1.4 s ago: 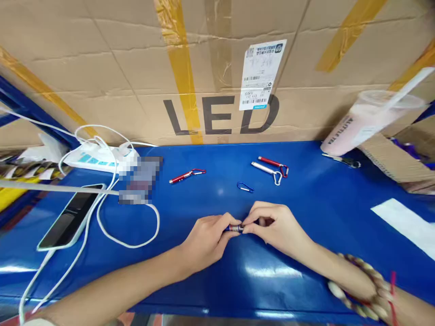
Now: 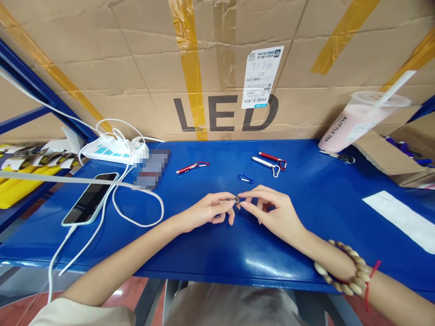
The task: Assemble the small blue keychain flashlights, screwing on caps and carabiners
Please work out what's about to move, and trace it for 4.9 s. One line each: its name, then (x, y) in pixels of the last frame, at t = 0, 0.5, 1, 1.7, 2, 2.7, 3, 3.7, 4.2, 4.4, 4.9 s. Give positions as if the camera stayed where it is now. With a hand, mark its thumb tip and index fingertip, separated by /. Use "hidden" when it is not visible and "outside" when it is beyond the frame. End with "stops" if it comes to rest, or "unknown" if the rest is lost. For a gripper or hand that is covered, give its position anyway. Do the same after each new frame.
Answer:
blue keychain flashlight body: (233, 200) (232, 203) (237, 205) (235, 205) (235, 205) (233, 201) (234, 203) (236, 207) (238, 217) (239, 218) (238, 214)
small flashlight end cap: (238, 199) (241, 202) (247, 204) hidden hidden (242, 202) (243, 201) (244, 204) (246, 217) stops
left hand: (239, 201)/(239, 209) (242, 204)/(244, 210) (243, 207)/(238, 220) (240, 205)/(243, 211) (240, 204)/(242, 213) (234, 202)/(242, 201) (237, 207)/(244, 201) (238, 208)/(241, 209) (238, 217)/(242, 221) (239, 217)/(241, 223) (239, 216)/(252, 210)
right hand: (241, 204)/(238, 198) (242, 204)/(240, 199) (240, 205)/(238, 201) (240, 203)/(245, 205) (240, 201)/(244, 203) (245, 203)/(245, 204) (245, 203)/(246, 203) (246, 204)/(246, 206) (242, 214)/(246, 217) (242, 217)/(247, 219) (243, 219)/(251, 221)

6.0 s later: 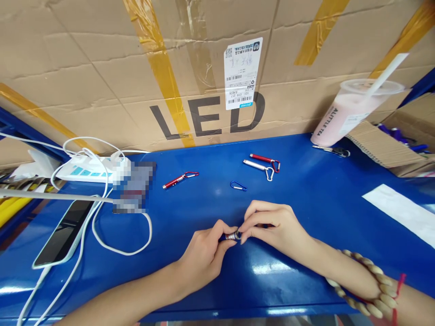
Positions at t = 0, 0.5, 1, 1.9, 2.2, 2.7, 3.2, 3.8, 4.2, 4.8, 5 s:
blue keychain flashlight body: (231, 236) (230, 236) (227, 231) (228, 232) (228, 232) (217, 223) (215, 229) (215, 225) (216, 215) (215, 218) (217, 224)
small flashlight end cap: (239, 235) (238, 234) (236, 230) (235, 233) (235, 232) (222, 223) (223, 228) (218, 224) (220, 215) (220, 219) (221, 226)
left hand: (231, 236)/(235, 241) (229, 235)/(230, 243) (230, 232)/(239, 225) (227, 233)/(233, 242) (227, 232)/(237, 238) (220, 223)/(222, 236) (219, 229)/(213, 237) (209, 223)/(217, 225) (211, 216)/(219, 212) (216, 219)/(224, 222) (220, 226)/(227, 227)
right hand: (239, 232)/(241, 236) (237, 231)/(238, 234) (234, 229)/(238, 231) (231, 241)/(236, 227) (237, 228)/(245, 223) (225, 219)/(239, 217) (221, 222)/(232, 227) (208, 230)/(230, 241) (210, 210)/(225, 224) (227, 213)/(228, 210) (237, 229)/(230, 222)

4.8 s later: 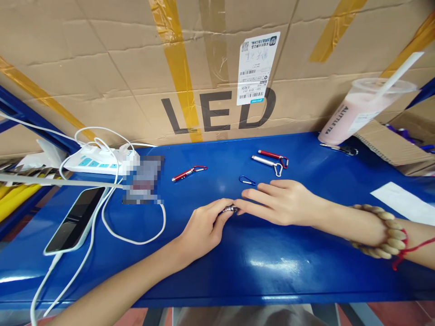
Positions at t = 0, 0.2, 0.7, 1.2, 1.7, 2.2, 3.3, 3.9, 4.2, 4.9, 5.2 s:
blue keychain flashlight body: (228, 209) (231, 214) (239, 226) (237, 228) (241, 235) (234, 221) (234, 217) (235, 213) (237, 219) (234, 220) (235, 213)
small flashlight end cap: (236, 209) (238, 215) (252, 229) (245, 228) (249, 235) (241, 221) (242, 215) (242, 212) (242, 219) (241, 220) (241, 213)
left hand: (229, 209)/(237, 213) (234, 216)/(241, 218) (240, 227)/(243, 235) (239, 228)/(236, 235) (243, 234)/(250, 236) (236, 221)/(242, 221) (238, 218)/(242, 214) (233, 214)/(241, 215) (233, 218)/(236, 227) (235, 218)/(239, 226) (235, 214)/(244, 209)
right hand: (243, 203)/(243, 201) (256, 217)/(245, 212) (257, 221)/(248, 225) (244, 222)/(246, 228) (247, 242)/(252, 243) (239, 226)/(240, 223) (240, 214)/(243, 218) (240, 211)/(243, 214) (242, 216)/(244, 225) (240, 218)/(246, 234) (240, 212)/(245, 227)

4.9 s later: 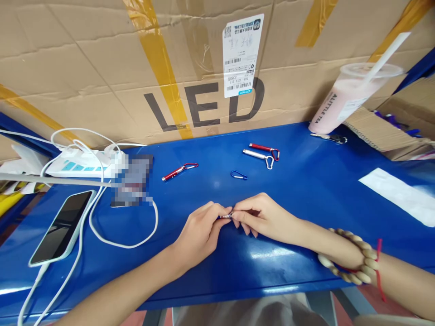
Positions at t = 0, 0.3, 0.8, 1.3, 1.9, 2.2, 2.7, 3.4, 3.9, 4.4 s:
blue keychain flashlight body: (224, 216) (225, 210) (228, 210) (225, 212) (225, 210) (225, 213) (224, 207) (223, 211) (223, 214) (221, 210)
small flashlight end cap: (231, 216) (231, 209) (232, 208) hidden hidden hidden (231, 198) (231, 198) (231, 198) hidden
silver button battery: hidden hidden hidden hidden hidden hidden (248, 226) (241, 214) (230, 213) hidden
left hand: (225, 214)/(229, 222) (225, 210)/(234, 205) (225, 211)/(236, 210) (229, 213)/(237, 219) (227, 214)/(234, 212) (227, 215)/(235, 211) (222, 209)/(230, 204) (234, 215)/(232, 208) (237, 215)/(233, 211) (233, 214)/(226, 212)
right hand: (230, 214)/(237, 229) (230, 208)/(236, 222) (229, 209)/(238, 226) (226, 211)/(239, 228) (227, 209)/(236, 218) (227, 213)/(240, 217) (229, 207)/(237, 214) (239, 216)/(244, 218) (240, 213)/(231, 214) (238, 207)/(227, 201)

